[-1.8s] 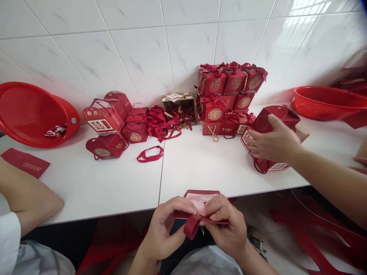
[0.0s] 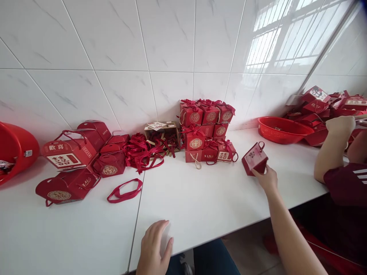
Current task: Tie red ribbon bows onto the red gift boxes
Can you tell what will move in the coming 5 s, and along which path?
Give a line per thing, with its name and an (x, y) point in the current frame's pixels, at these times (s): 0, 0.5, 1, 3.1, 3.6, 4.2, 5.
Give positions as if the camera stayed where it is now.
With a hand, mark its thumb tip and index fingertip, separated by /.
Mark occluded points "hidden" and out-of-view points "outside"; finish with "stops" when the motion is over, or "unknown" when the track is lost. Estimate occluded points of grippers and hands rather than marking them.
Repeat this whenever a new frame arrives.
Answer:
red and pink tapered gift bag: (256, 160) (247, 160) stops
red gift box with cord handle: (68, 186) (68, 186) (68, 186) (68, 186) (74, 191) (179, 219) (181, 219)
red satin ribbon: (125, 191) (125, 191) (125, 191) hidden hidden (236, 217) (223, 236)
right hand: (252, 169)/(263, 166) (207, 156)/(224, 151) (205, 159)/(209, 157) unknown

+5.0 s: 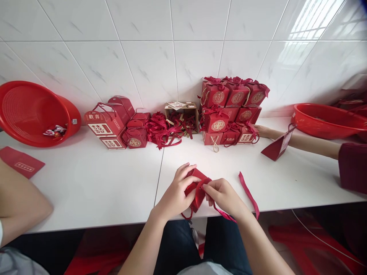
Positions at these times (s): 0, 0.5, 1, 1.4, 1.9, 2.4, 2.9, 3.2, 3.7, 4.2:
red gift box with cord handle: (196, 189) (195, 190) (193, 192) (192, 197) (193, 198) (198, 200) (197, 194) (197, 194) (200, 192) (201, 194)
red satin ribbon: (238, 210) (224, 215) (213, 208) (205, 204) (201, 203) (194, 203) (194, 189) (196, 185) (212, 187) (201, 187)
left hand: (196, 187)/(202, 185) (190, 179)/(196, 175) (180, 178)/(179, 176) (180, 181)/(178, 177) (181, 184)/(178, 176) (179, 178)/(183, 183) (163, 185)/(162, 191) (150, 181)/(151, 180) (189, 184)/(184, 193) (175, 188)/(173, 187)
right hand: (202, 185)/(209, 204) (201, 178)/(198, 177) unknown

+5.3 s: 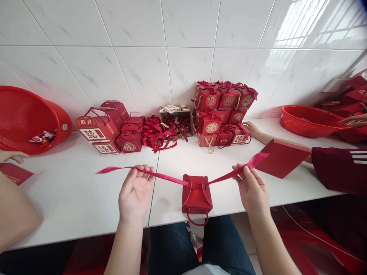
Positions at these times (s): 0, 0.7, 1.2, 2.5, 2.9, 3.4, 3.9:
red gift box with cord handle: (197, 194) (197, 194) (197, 194) (196, 195) (198, 194) (199, 208) (199, 208)
red satin ribbon: (197, 184) (198, 156) (197, 167) (195, 189) (197, 189) (195, 191) (199, 198)
left hand: (137, 169)/(140, 170) (195, 151)/(193, 165) (193, 170)/(193, 176) (188, 187)/(181, 186) (174, 185)/(173, 185) (191, 193)/(199, 194) (194, 200)/(200, 201)
right hand: (243, 168)/(241, 166) (204, 150)/(200, 153) (208, 162)/(197, 163) (204, 187)/(210, 192) (219, 190)/(226, 200) (196, 192)/(196, 197) (202, 202)/(204, 201)

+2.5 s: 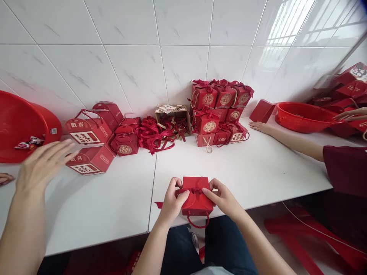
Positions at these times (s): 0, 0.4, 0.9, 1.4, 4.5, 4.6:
red gift box with cord handle: (197, 196) (199, 196) (201, 210) (200, 210) (226, 121) (226, 121)
red satin ribbon: (196, 191) (198, 190) (197, 193) (200, 200) (228, 112) (228, 112)
light red gift box with rounded flaps: (92, 160) (92, 160) (92, 160) (92, 160) (160, 186) (177, 182)
left hand: (188, 189)/(181, 188) (174, 187)/(173, 187) (192, 195)/(200, 195) (195, 202)/(201, 203) (156, 200)/(144, 174) (175, 202)/(164, 170)
right hand: (204, 188)/(211, 193) (220, 190)/(227, 200) (197, 194)/(197, 199) (204, 203)/(205, 203) unknown

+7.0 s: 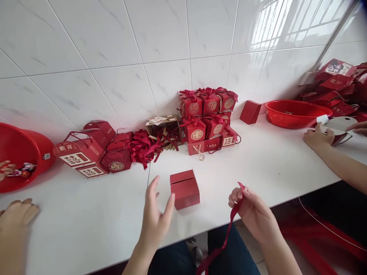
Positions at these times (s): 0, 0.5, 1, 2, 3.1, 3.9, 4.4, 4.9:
light red gift box with rounded flaps: (185, 189) (189, 203) (190, 210) (182, 215) (181, 219) (183, 222) (189, 216) (192, 215)
red satin ribbon: (228, 229) (218, 223) (209, 221) (197, 212) (182, 208) (174, 208) (191, 202) (195, 205)
left hand: (170, 197)/(160, 180) (183, 190)/(187, 177) (185, 198)/(188, 181) (172, 199)/(164, 190) (163, 198)/(170, 194) (166, 205)/(172, 201) (150, 210)/(148, 216) (183, 203)/(178, 201)
right hand: (243, 189)/(241, 200) (213, 201)/(211, 214) (206, 211)/(208, 226) (200, 208)/(197, 213) (179, 200)/(182, 210) (178, 206)/(182, 215) (214, 193)/(211, 190) (204, 207)/(210, 214)

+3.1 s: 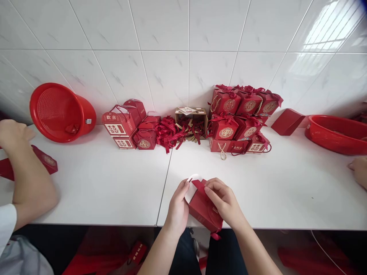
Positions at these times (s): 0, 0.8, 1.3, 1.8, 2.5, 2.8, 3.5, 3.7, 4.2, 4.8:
light red gift box with rounded flaps: (204, 205) (205, 208) (213, 205) (215, 205) (213, 206) stops
red satin ribbon: (208, 195) (199, 193) (209, 194) (218, 196) (213, 200) (213, 198) (212, 195) (213, 195) (216, 196) (221, 199)
left hand: (190, 181)/(196, 179) (193, 187)/(197, 186) (171, 189)/(168, 193) (206, 191)/(200, 189) (195, 192)/(191, 193) (191, 192)/(184, 185) (184, 192)/(186, 182) (184, 190)/(188, 181) (166, 166)/(171, 160) (204, 155)/(206, 156)
right hand: (206, 187)/(206, 197) (202, 192)/(205, 202) (244, 191)/(240, 187) (229, 201)/(232, 210) (232, 203)/(240, 203) (236, 202)/(243, 206) (246, 211)/(234, 210) (258, 205)/(249, 199) (279, 197)/(274, 191) (254, 164)/(247, 164)

